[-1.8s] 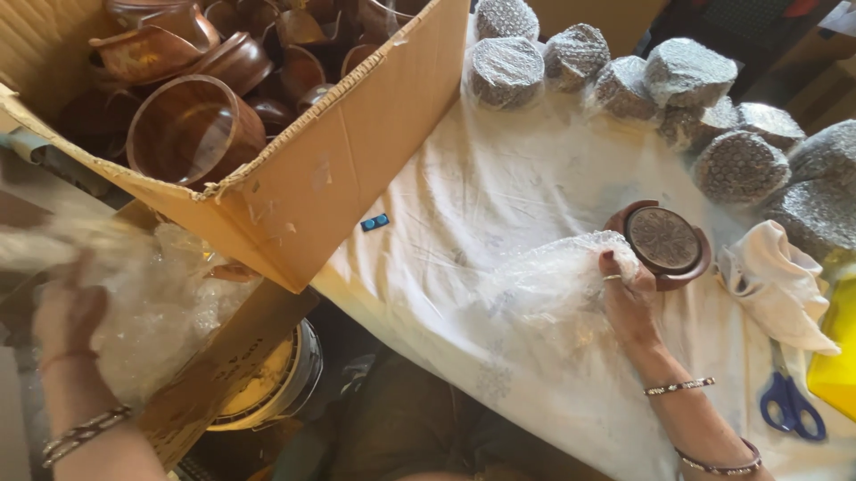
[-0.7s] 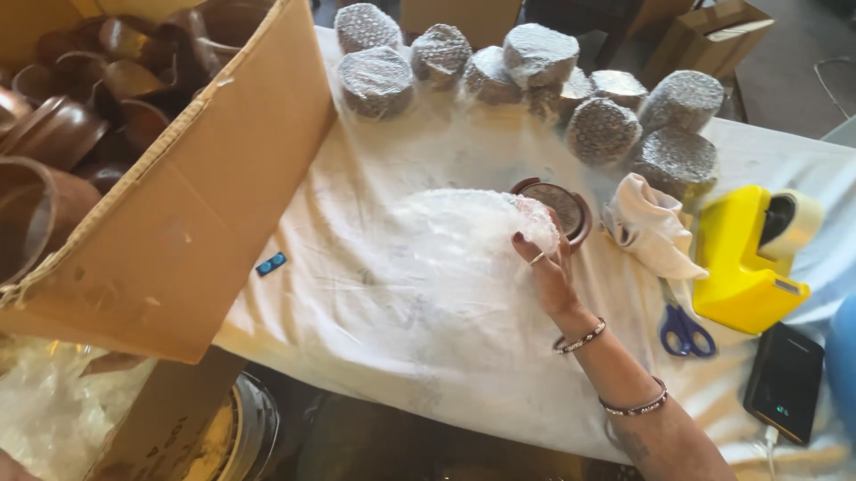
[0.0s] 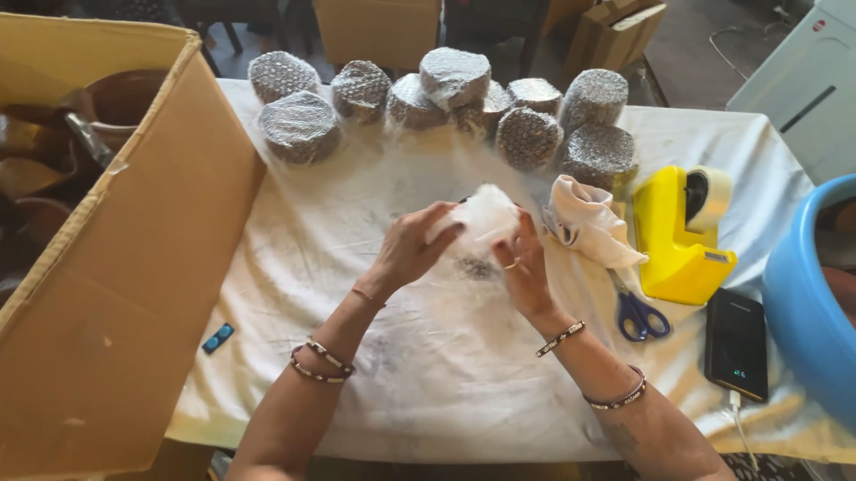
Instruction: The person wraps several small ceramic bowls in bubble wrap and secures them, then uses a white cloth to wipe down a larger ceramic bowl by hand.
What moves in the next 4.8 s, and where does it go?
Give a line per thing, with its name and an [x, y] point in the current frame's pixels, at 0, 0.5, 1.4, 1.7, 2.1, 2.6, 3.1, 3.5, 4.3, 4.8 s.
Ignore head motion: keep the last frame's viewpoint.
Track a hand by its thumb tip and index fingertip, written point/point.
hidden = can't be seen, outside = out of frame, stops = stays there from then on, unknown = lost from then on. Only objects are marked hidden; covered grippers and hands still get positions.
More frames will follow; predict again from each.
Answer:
clear bubble wrap sheet: [479, 224] [477, 230] [470, 218] [474, 223] [464, 196] [415, 187] [425, 177] [458, 174] [465, 178] [438, 194]
left hand: [463, 235]/[461, 207] [420, 205]/[420, 209] [422, 213]/[407, 180] [447, 238]/[455, 234] [368, 194]/[378, 196] [468, 251]/[469, 224] [473, 256]/[476, 253] [430, 215]/[432, 216] [294, 176]/[273, 155] [435, 226]/[436, 183]
right hand: [496, 235]/[499, 204] [534, 209]/[531, 202] [533, 205]/[527, 202] [563, 192]/[547, 197] [581, 187]/[562, 194] [506, 231]/[492, 236] [498, 250]/[482, 229] [521, 217]/[519, 208] [525, 208]/[529, 203] [479, 266]/[465, 262]

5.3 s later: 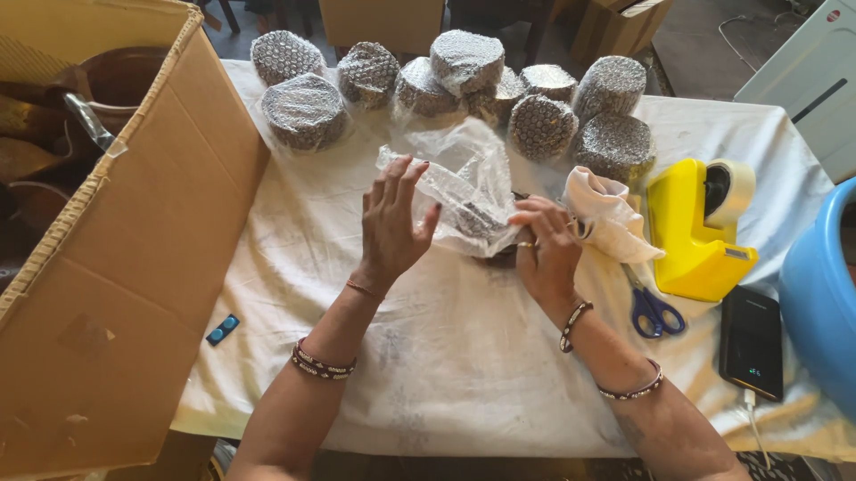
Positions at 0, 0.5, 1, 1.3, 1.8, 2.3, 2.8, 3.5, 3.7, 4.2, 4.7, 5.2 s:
clear bubble wrap sheet: [459, 187] [456, 178] [415, 142] [433, 156] [455, 189] [455, 189] [448, 191] [457, 194] [453, 193] [465, 196] [448, 191] [450, 215]
small round brown bowl: [498, 227] [498, 227] [495, 226] [526, 212] [548, 200] stops
left hand: [434, 206]/[425, 169] [464, 241]/[454, 219] [388, 180]/[383, 176] [423, 201]/[420, 196] [477, 251]/[474, 249] [456, 233]/[451, 221] [448, 211]/[441, 213] [460, 230]/[457, 227] [474, 245]/[471, 241] [433, 206]/[429, 202] [411, 190]/[412, 189] [452, 231]/[455, 216]
right hand: [523, 225]/[511, 225] [538, 216]/[526, 199] [475, 259]/[488, 207] [504, 240]/[516, 195] [499, 253]/[494, 231] [509, 225]/[503, 218] [502, 230]/[511, 200] [520, 226]/[534, 194] [490, 243]/[489, 220] [531, 209]/[529, 212] [508, 226]/[527, 202] [481, 272]/[474, 261]

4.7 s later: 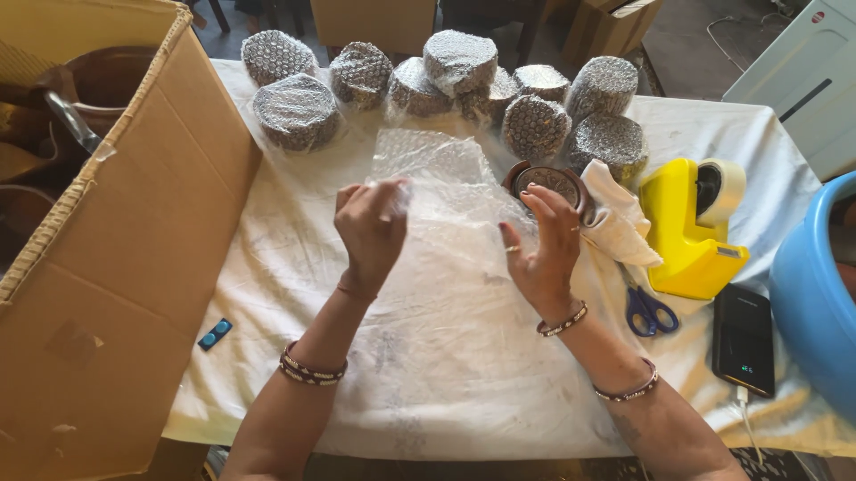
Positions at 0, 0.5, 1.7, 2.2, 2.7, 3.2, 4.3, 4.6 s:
clear bubble wrap sheet: [444, 187] [446, 212] [404, 207] [406, 205] [429, 225] [429, 253] [437, 265] [436, 264]
left hand: [408, 186]/[409, 186] [448, 228]/[451, 213] [364, 176]/[365, 166] [374, 206]/[353, 177] [445, 260]/[452, 214] [440, 234]/[436, 183] [434, 204]/[424, 204] [433, 201]/[421, 201]
right hand: [504, 222]/[523, 198] [478, 268]/[471, 257] [484, 270]/[475, 258] [498, 270]/[501, 259] [458, 278]/[464, 262] [450, 306]/[460, 300] [492, 227]/[496, 225] [506, 217]/[508, 217]

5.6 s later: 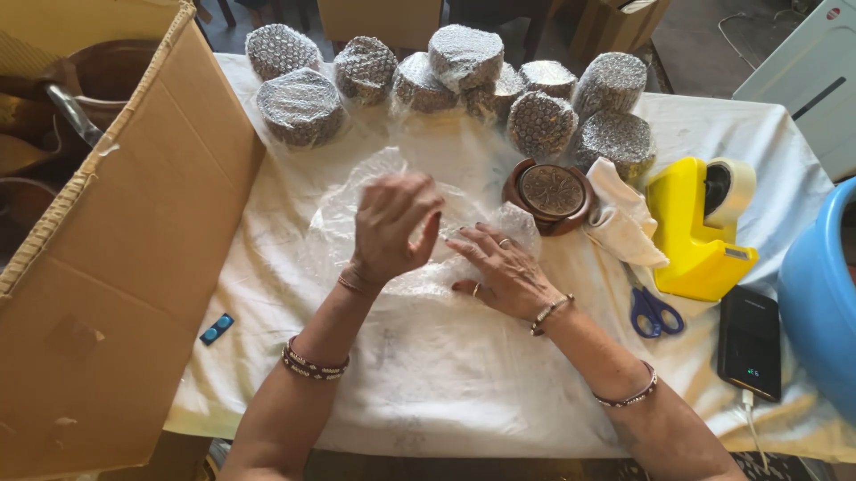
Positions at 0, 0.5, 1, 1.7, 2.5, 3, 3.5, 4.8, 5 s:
clear bubble wrap sheet: [428, 234] [423, 217] [419, 221] [424, 221] [408, 219] [409, 213] [413, 215] [445, 214] [448, 228]
small round brown bowl: [548, 195] [548, 195] [548, 195] [549, 194] [495, 211] [508, 216] [520, 216] [528, 203] [548, 197]
left hand: [433, 208]/[432, 192] [399, 217]/[379, 181] [430, 212]/[426, 197] [473, 245]/[476, 202] [472, 247]/[449, 188] [478, 255]/[456, 189] [511, 293]/[508, 220] [507, 310]/[533, 309] [517, 335]/[538, 336]
right hand: [453, 287]/[447, 244] [477, 271]/[465, 256] [468, 299]/[477, 290] [562, 203]/[594, 178] [532, 208]/[537, 202] [526, 212]/[521, 205] [561, 217]/[548, 186] [531, 209]/[555, 172] [549, 200]/[577, 172]

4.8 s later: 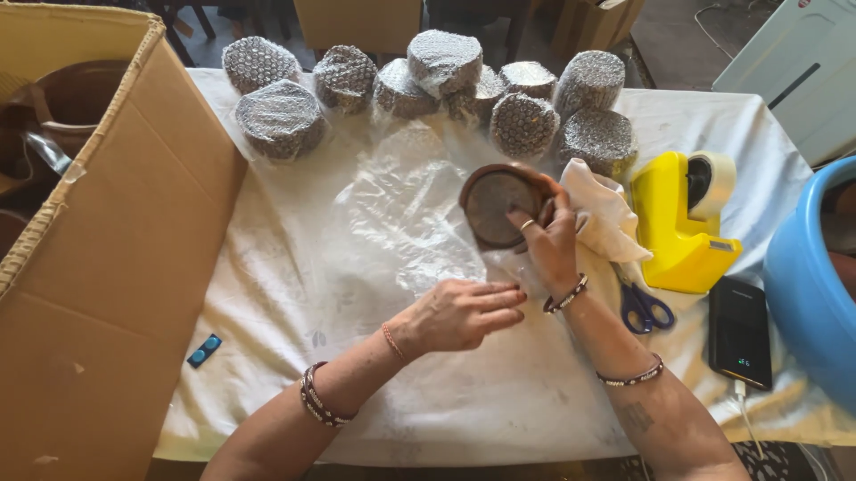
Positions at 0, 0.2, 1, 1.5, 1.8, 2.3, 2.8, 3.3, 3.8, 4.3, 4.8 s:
clear bubble wrap sheet: [425, 220] [429, 235] [428, 239] [422, 240] [429, 234] [452, 227] [457, 229] [438, 233] [422, 242] [439, 228] [446, 219]
small round brown bowl: [507, 206] [528, 199] [527, 196] [516, 198] [535, 190] [589, 180] [630, 168] [496, 206] [465, 228] stops
left hand: [491, 314]/[517, 312] [502, 340]/[522, 339] [422, 225]/[422, 211] [526, 350]/[519, 287] [496, 322]/[519, 300] [481, 306]/[504, 269] [481, 301]/[497, 277] [511, 343]/[517, 321] [517, 338]/[515, 335] [461, 238]/[462, 232] [417, 243]/[425, 241]
right hand: [512, 211]/[534, 174] [530, 201]/[556, 173] [533, 198]/[557, 169] [517, 212]/[557, 171] [534, 203]/[575, 166] [616, 178]/[603, 164] [656, 173]/[652, 154] [496, 224]/[511, 184] [459, 275]/[445, 234] [501, 280]/[489, 239] [501, 220]/[510, 201]

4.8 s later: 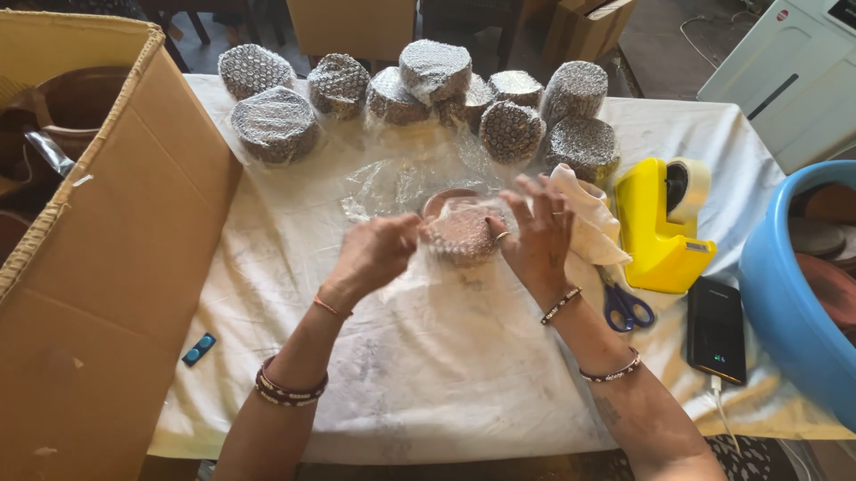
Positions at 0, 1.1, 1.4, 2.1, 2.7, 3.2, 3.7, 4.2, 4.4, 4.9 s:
clear bubble wrap sheet: [441, 216] [452, 213] [459, 215] [448, 214] [455, 216] [469, 217] [468, 217] [465, 218] [462, 222] [450, 232]
small round brown bowl: [459, 224] [451, 222] [453, 224] [453, 224] [450, 227] [458, 232] [458, 228] [455, 231] [452, 236] [447, 241]
left hand: [413, 240]/[421, 238] [413, 177]/[389, 158] [452, 162]/[450, 164] [470, 261]/[467, 249] [405, 240]/[390, 239] [458, 209]/[461, 200] [434, 232]/[459, 207] [446, 222]/[447, 202] [445, 225]/[445, 172] [441, 237]/[444, 199]
right hand: [494, 218]/[502, 198] [457, 251]/[450, 222] [456, 252]/[450, 223] [460, 260]/[462, 212] [455, 262]/[461, 220] [458, 265]/[463, 224] [457, 264]/[461, 223] [458, 265]/[461, 218] [459, 266]/[459, 227] [462, 270]/[467, 228]

